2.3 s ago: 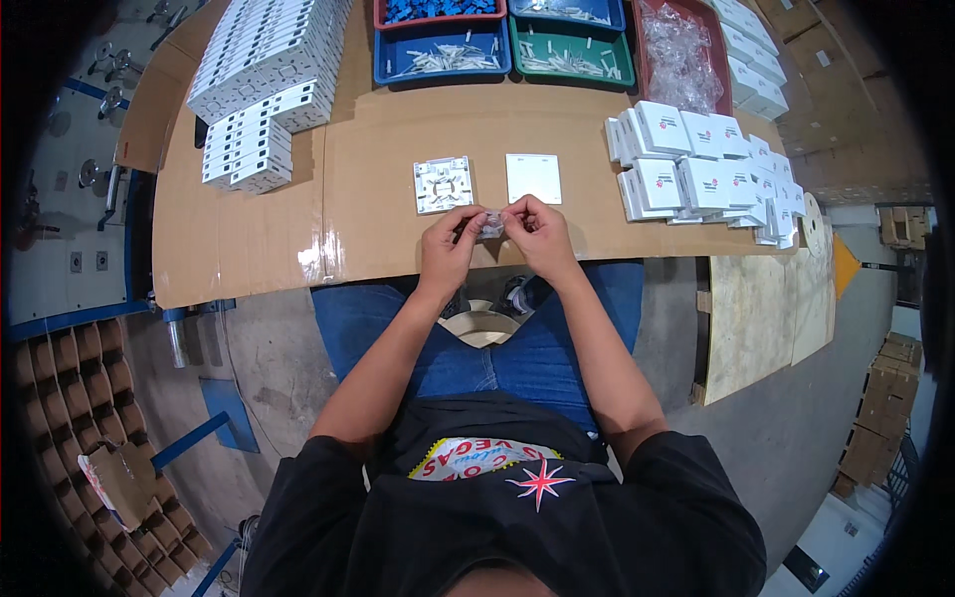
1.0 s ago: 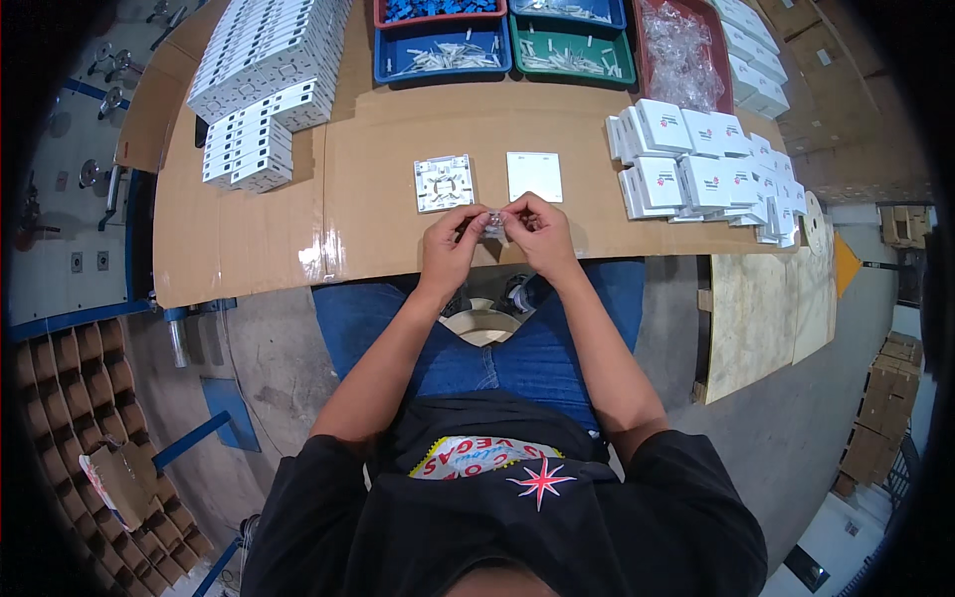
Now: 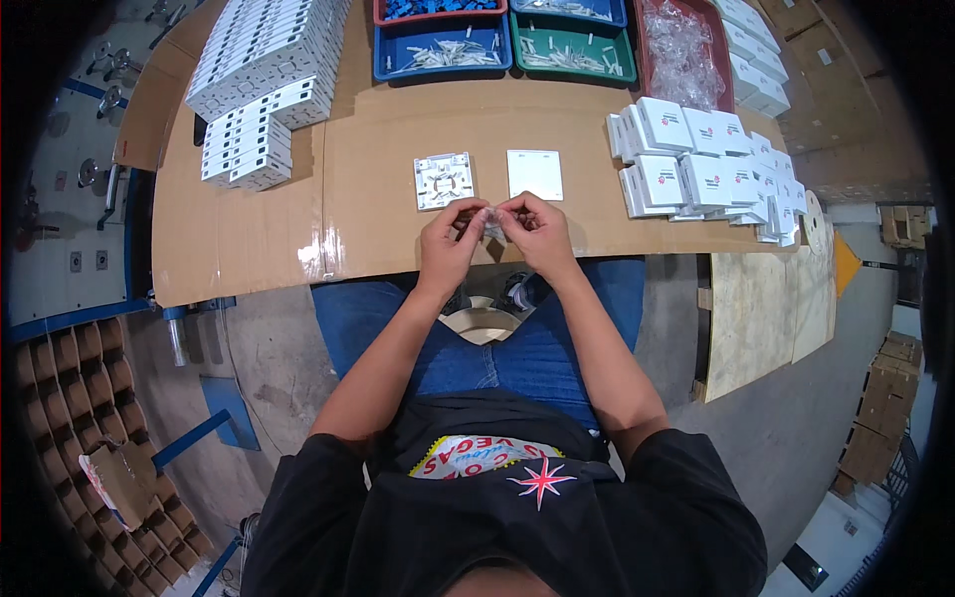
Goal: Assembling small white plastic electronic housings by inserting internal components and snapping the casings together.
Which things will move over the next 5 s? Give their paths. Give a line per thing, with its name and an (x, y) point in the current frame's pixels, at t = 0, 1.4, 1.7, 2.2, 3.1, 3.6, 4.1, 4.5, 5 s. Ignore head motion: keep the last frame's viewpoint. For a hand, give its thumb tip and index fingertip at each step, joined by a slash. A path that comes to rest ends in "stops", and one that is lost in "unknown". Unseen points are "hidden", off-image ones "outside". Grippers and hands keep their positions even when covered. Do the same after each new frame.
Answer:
small clear bag of parts: (492, 225) (492, 232) (497, 232) (495, 231) (496, 225) (478, 233) (448, 194) (445, 186) (439, 188)
left hand: (483, 215)/(485, 208) (487, 220)/(484, 215) (488, 219)/(485, 213) (487, 216)/(484, 211) (484, 224)/(485, 212) (475, 245)/(470, 217) (449, 207)/(445, 177) (436, 197)/(431, 176) (428, 198)/(421, 182)
right hand: (496, 215)/(498, 214) (494, 219)/(496, 220) (497, 219)/(498, 220) (497, 218)/(497, 216) (509, 216)/(506, 213) (499, 234)/(489, 225) (476, 198)/(473, 193) (462, 185)/(460, 180) (456, 193)/(455, 186)

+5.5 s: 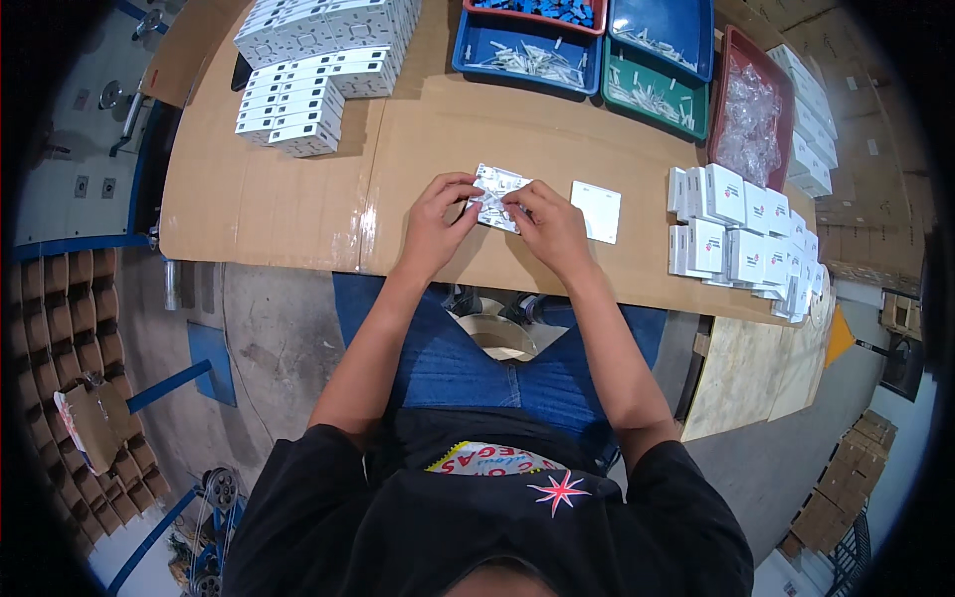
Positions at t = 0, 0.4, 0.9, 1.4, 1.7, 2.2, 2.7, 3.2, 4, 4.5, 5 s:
small clear bag of parts: (494, 201) (499, 204) (513, 211) (515, 213) (515, 213) (516, 211) (516, 222) stops
white plastic housing base: (500, 199) (505, 199) (517, 204) (517, 203) (518, 204) (520, 204) (520, 214) stops
left hand: (477, 206)/(479, 193) (482, 212)/(484, 198) (500, 229)/(504, 208) (504, 233)/(506, 213) (505, 233)/(505, 213) (506, 231)/(511, 209) (506, 240)/(509, 218) (507, 242)/(496, 199) (510, 251)/(494, 177) (517, 254)/(493, 186) unknown
right hand: (511, 210)/(511, 202) (517, 211)/(516, 203) (530, 231)/(530, 216) (532, 235)/(530, 219) (528, 232)/(529, 221) (528, 227)/(530, 217) (529, 234)/(531, 225) (533, 235)/(536, 224) (583, 191)/(585, 183) (586, 50)/(584, 41) (567, 18)/(554, 10)

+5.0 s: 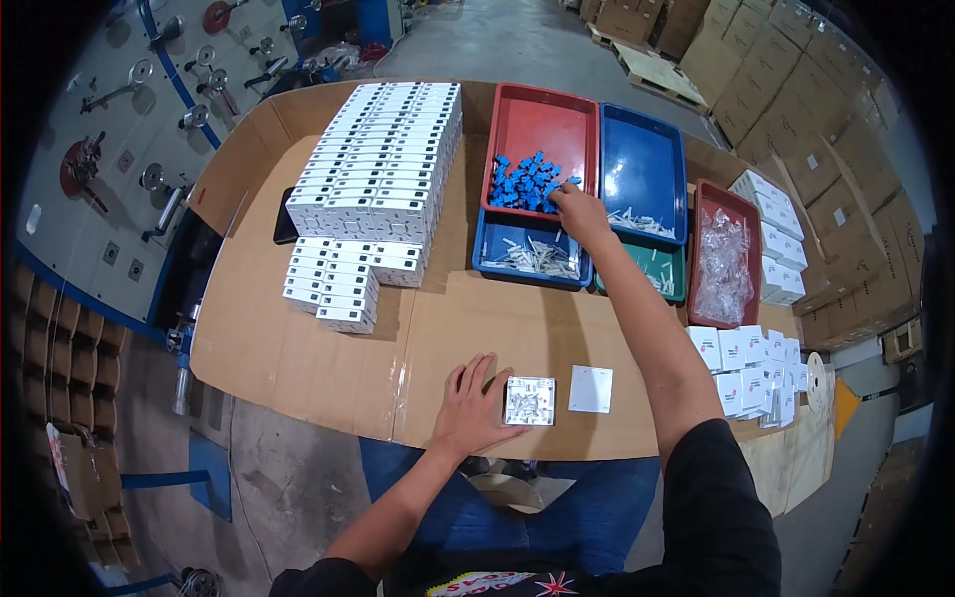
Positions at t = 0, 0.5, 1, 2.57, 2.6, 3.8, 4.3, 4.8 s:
small blue connector: hidden (576, 209) (613, 289) (649, 366) (649, 366) (541, 372) (517, 379) (514, 379)
right hand: (564, 205)/(553, 198) (566, 213)/(569, 204) (611, 305)/(619, 287) (654, 375)/(650, 348) (654, 375)/(650, 348) (543, 386)/(545, 362) (522, 392)/(522, 370) (520, 391)/(520, 370)

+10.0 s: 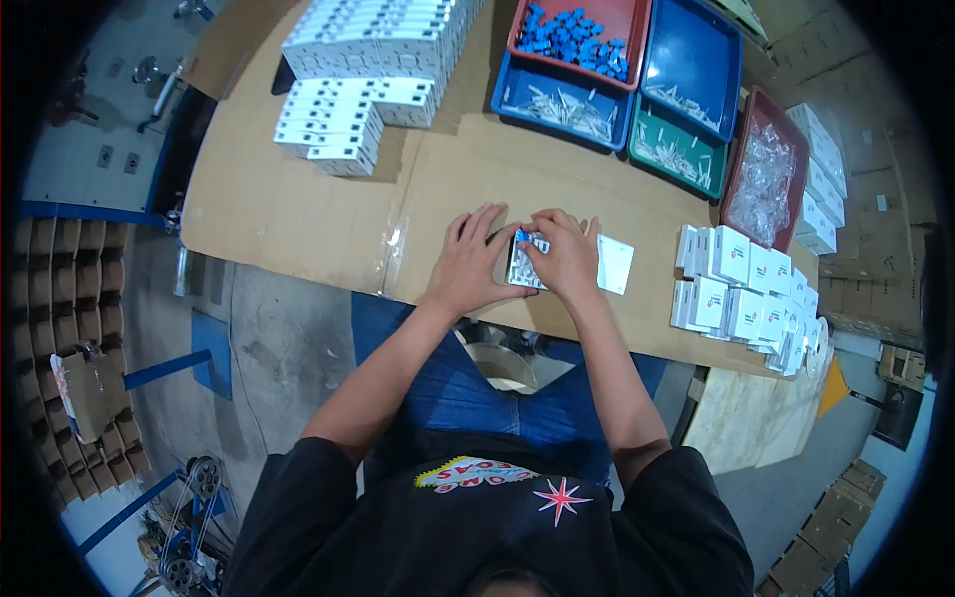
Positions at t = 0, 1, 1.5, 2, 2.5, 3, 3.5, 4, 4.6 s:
small clear bag of parts: (524, 263) (524, 263) (530, 232) (510, 248) (534, 279) (555, 306) (553, 318) (542, 320) (543, 330)
white plastic housing base: (530, 258) (537, 255) (529, 228) (508, 241) (532, 272) (553, 299) (555, 310) (547, 308) (560, 308)
white square housing lid: (609, 264) (609, 264) (609, 265) (655, 296) (654, 304) (689, 343) (611, 375) (595, 382) (601, 406)
small blue connector: (521, 236) (521, 235) (505, 213) (482, 212) (504, 241) (525, 269) (533, 289) (528, 282) (539, 294)
left hand: (531, 291)/(517, 223) (527, 290)/(516, 222) (520, 269)/(511, 205) (460, 227)/(488, 189) (488, 239)/(541, 220) (509, 267)/(560, 244) (512, 286)/(559, 261) (511, 281)/(558, 253) (519, 292)/(572, 260)
right hand: (526, 244)/(528, 232) (615, 263)/(623, 266) (616, 260)/(621, 256) (671, 268)/(648, 239) (700, 274)/(647, 240) (746, 321)/(676, 249) (562, 365)/(622, 286) (548, 370)/(611, 285) (547, 375)/(630, 326)

